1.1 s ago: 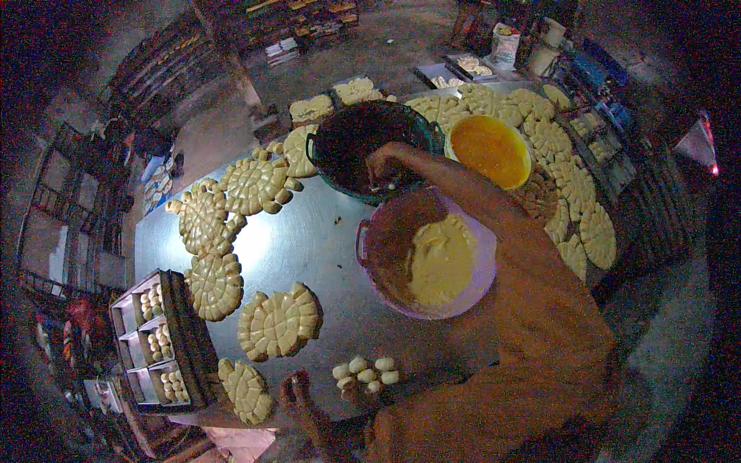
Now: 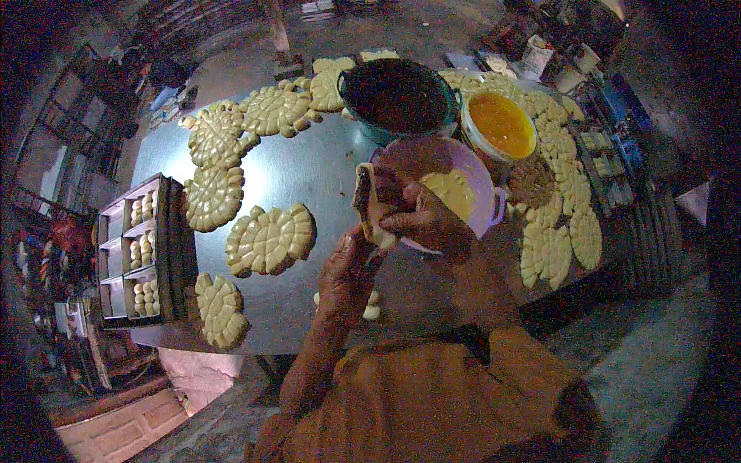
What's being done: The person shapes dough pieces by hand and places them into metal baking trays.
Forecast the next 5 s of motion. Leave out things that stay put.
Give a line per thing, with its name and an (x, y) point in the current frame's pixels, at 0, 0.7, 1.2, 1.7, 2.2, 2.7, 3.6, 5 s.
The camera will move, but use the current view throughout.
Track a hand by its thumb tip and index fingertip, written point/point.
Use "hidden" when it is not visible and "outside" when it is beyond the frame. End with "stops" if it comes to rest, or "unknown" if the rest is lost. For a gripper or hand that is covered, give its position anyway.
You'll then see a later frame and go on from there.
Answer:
filled dough piece: (373, 208) (327, 279) (346, 301) (338, 279) (345, 275) (362, 281) (386, 277) (364, 287)
bunch of small dough balls: (366, 306) (366, 306) (366, 306) (366, 306) (366, 306) (366, 306) (366, 306) (348, 305)
left hand: (360, 239)/(370, 228) (327, 288)/(322, 278) (334, 289)/(341, 278) (331, 282)/(334, 263) (341, 269)/(347, 259) (355, 286)/(357, 279) (367, 296)/(370, 281) (336, 319)/(321, 282)
right hand: (383, 225)/(366, 167) (362, 303)/(342, 286) (370, 300)/(354, 288) (348, 291)/(346, 275) (353, 289)/(348, 276) (365, 283)/(365, 270) (389, 281)/(388, 268) (367, 318)/(366, 298)

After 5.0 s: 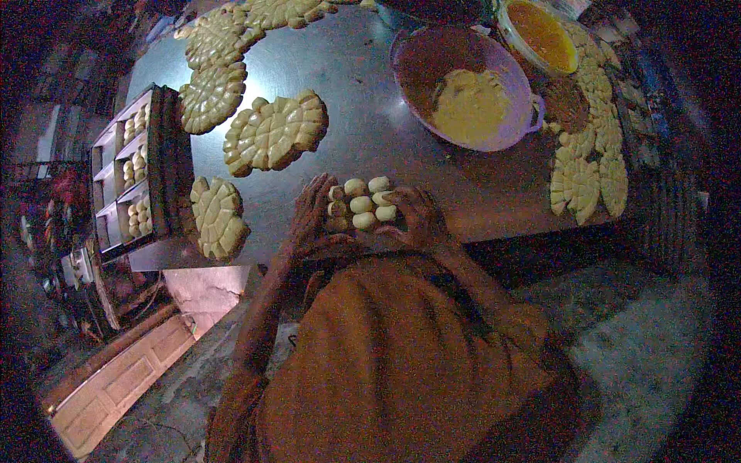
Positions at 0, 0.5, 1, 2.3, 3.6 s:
bunch of small dough balls: (360, 204) (358, 209) (351, 211) (260, 220) (73, 168)
left hand: (345, 222)/(329, 180) (345, 198)/(340, 178) (352, 206)/(344, 178) (355, 217)/(361, 193) (121, 158)/(117, 139)
right hand: (380, 220)/(380, 196) (356, 192)/(352, 178) (361, 193)/(357, 185) (369, 210)/(371, 195) (118, 161)/(114, 138)

